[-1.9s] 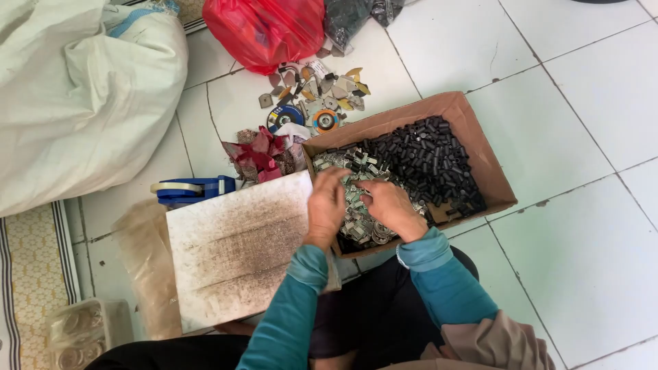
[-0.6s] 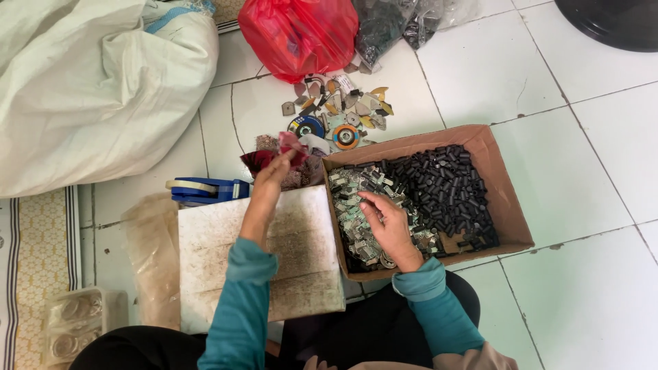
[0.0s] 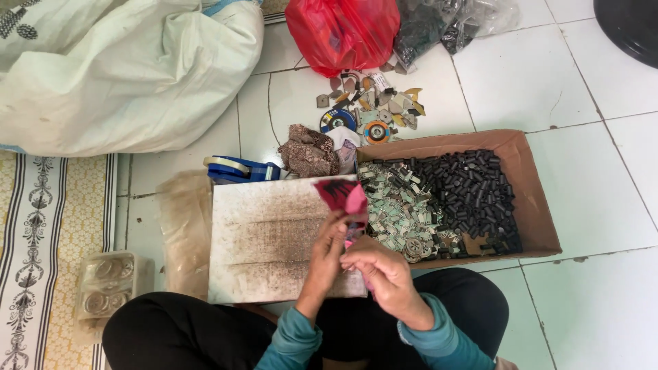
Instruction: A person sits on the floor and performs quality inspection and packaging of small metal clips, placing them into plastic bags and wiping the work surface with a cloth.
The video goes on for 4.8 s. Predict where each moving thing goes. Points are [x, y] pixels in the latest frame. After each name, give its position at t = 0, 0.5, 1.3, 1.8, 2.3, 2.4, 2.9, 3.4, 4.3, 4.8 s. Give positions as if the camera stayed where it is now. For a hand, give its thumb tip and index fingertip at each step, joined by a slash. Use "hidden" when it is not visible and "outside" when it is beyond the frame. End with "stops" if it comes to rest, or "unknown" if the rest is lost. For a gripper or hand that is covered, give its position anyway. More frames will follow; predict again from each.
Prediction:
pink and red cloth: [344, 200] [365, 214] [362, 232] [328, 231] [381, 227] [373, 228] [339, 232] [387, 230] [358, 231] [299, 237]
left hand: [341, 229]/[355, 220] [349, 249]/[372, 218] [378, 271]/[386, 243] [316, 243]/[340, 224] [295, 227]/[337, 207] [296, 230]/[332, 206] [302, 239]/[348, 231] [300, 241]/[359, 239] [321, 236]/[329, 223] [270, 226]/[302, 216]
right hand: [356, 261]/[344, 260] [367, 228]/[368, 189] [371, 200]/[371, 171] [330, 238]/[323, 209] [398, 215]/[393, 184] [338, 264]/[332, 228] [330, 246]/[323, 227] [408, 207]/[367, 203] [372, 217]/[352, 216] [293, 301]/[292, 257]

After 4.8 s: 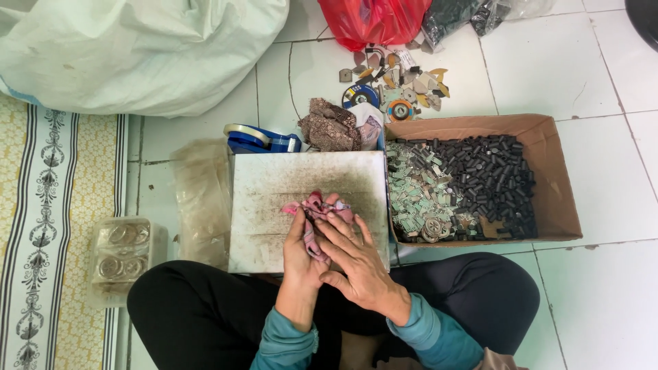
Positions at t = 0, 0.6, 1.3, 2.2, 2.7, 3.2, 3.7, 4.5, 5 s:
pink and red cloth: [317, 218] [317, 217] [369, 197] [354, 121] [368, 125] [350, 135] stops
left hand: [292, 204]/[324, 196] [290, 208]/[306, 230] [374, 199]/[364, 207] [355, 115]/[345, 129] [362, 112]/[348, 105] [391, 207]/[396, 200] [384, 210]/[389, 195] [394, 211]/[402, 199] [414, 185]/[414, 172]
right hand: [317, 280]/[314, 236] [413, 203]/[361, 199] [402, 204]/[353, 199] [502, 153]/[468, 144] [470, 158]/[463, 150] [433, 193]/[423, 194] [412, 205]/[410, 194] [411, 206]/[407, 200] [418, 179]/[413, 174]

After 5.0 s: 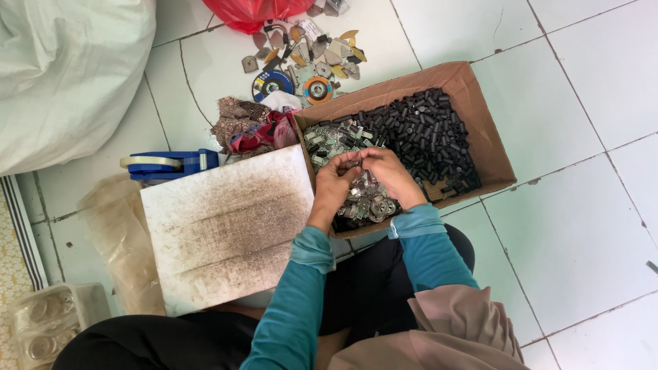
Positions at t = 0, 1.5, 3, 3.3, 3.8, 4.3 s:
bunch of small metal clips: [356, 170] [354, 178] [298, 191] [252, 210] [237, 210] [239, 208]
left hand: [358, 171]/[355, 156] [351, 183]/[351, 159] [292, 207]/[288, 185] [233, 220]/[228, 197] [223, 220]/[223, 202] [224, 222]/[223, 203]
right hand: [362, 161]/[357, 156] [362, 177]/[358, 155] [310, 193]/[300, 174] [260, 206]/[249, 190] [247, 203]/[230, 188] [248, 201]/[233, 181]

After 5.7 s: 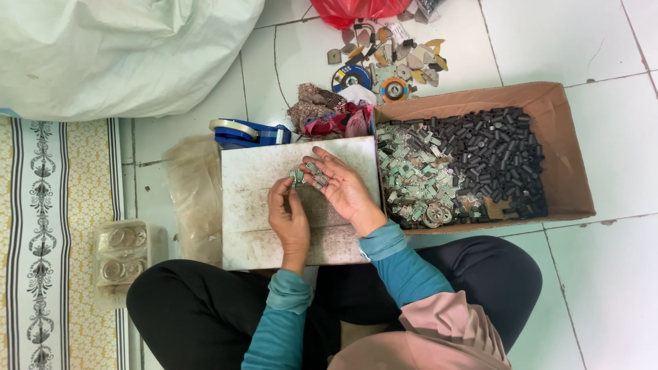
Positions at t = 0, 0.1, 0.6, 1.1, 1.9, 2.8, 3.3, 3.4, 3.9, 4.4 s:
bunch of small metal clips: hidden hidden hidden hidden [438, 172] [445, 168] [447, 166] [446, 168] [428, 175] [328, 219]
left hand: [293, 191]/[293, 178] [311, 188]/[301, 174] [387, 168]/[371, 151] [424, 177]/[421, 159] [434, 181]/[431, 178] [435, 172]/[430, 154] [431, 175]/[423, 149] [432, 177]/[423, 149] [418, 184]/[411, 153] [322, 228]/[309, 206]
right hand: [327, 157]/[317, 146] [330, 153]/[318, 145] [399, 144]/[388, 132] [422, 171]/[415, 153] [457, 157]/[460, 139] [459, 147]/[455, 138] [465, 145]/[460, 137] [463, 147]/[458, 139] [430, 172]/[430, 143] [328, 221]/[320, 199]

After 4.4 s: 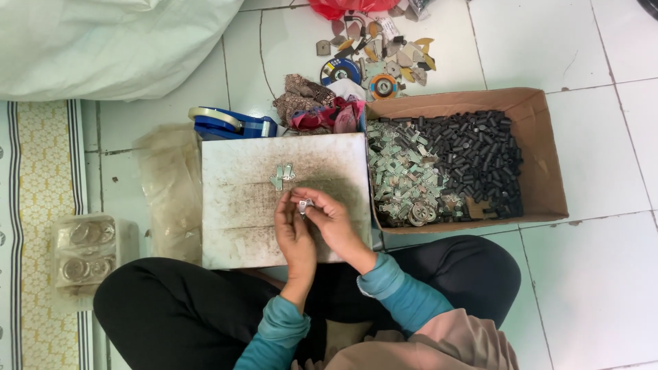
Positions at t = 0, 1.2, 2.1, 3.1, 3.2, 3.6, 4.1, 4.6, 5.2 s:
bunch of small metal clips: [304, 207] hidden [290, 185] stops
left hand: [298, 215]/[287, 192] [293, 182]/[282, 157] [396, 185]/[398, 174] [413, 152]/[414, 134] [413, 153]/[414, 135] [416, 155]/[415, 137] [416, 153]/[414, 137] [410, 149]/[414, 136] [416, 159]/[410, 132]
right hand: [307, 208]/[299, 184] [341, 170]/[332, 144] [413, 177]/[410, 161] [425, 151]/[424, 139] [424, 152]/[423, 138] [424, 146]/[423, 142] [427, 148]/[422, 140] stops

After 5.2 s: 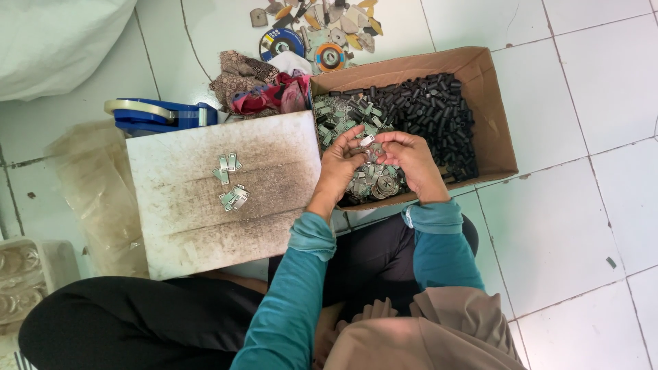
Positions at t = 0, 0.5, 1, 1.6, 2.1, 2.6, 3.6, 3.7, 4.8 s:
bunch of small metal clips: [370, 147] [373, 152] [287, 190] [245, 166] [254, 152] stops
bunch of small metal clips: hidden hidden hidden hidden hidden hidden [366, 141] [367, 141] [372, 129]
left hand: [368, 158]/[361, 127] [372, 159]/[362, 130] [283, 201]/[264, 177] [219, 194]/[225, 163] [321, 152]/[338, 129] [352, 170]/[354, 156] [359, 138]/[363, 137] [360, 138]/[364, 136] [365, 138]/[364, 126]
right hand: [384, 146]/[377, 138] [383, 152]/[377, 142] [294, 194]/[285, 185] [266, 165]/[248, 154] [360, 137]/[352, 123] [370, 165]/[364, 149] [372, 132]/[369, 126] [372, 131]/[371, 125] [381, 120]/[376, 119]

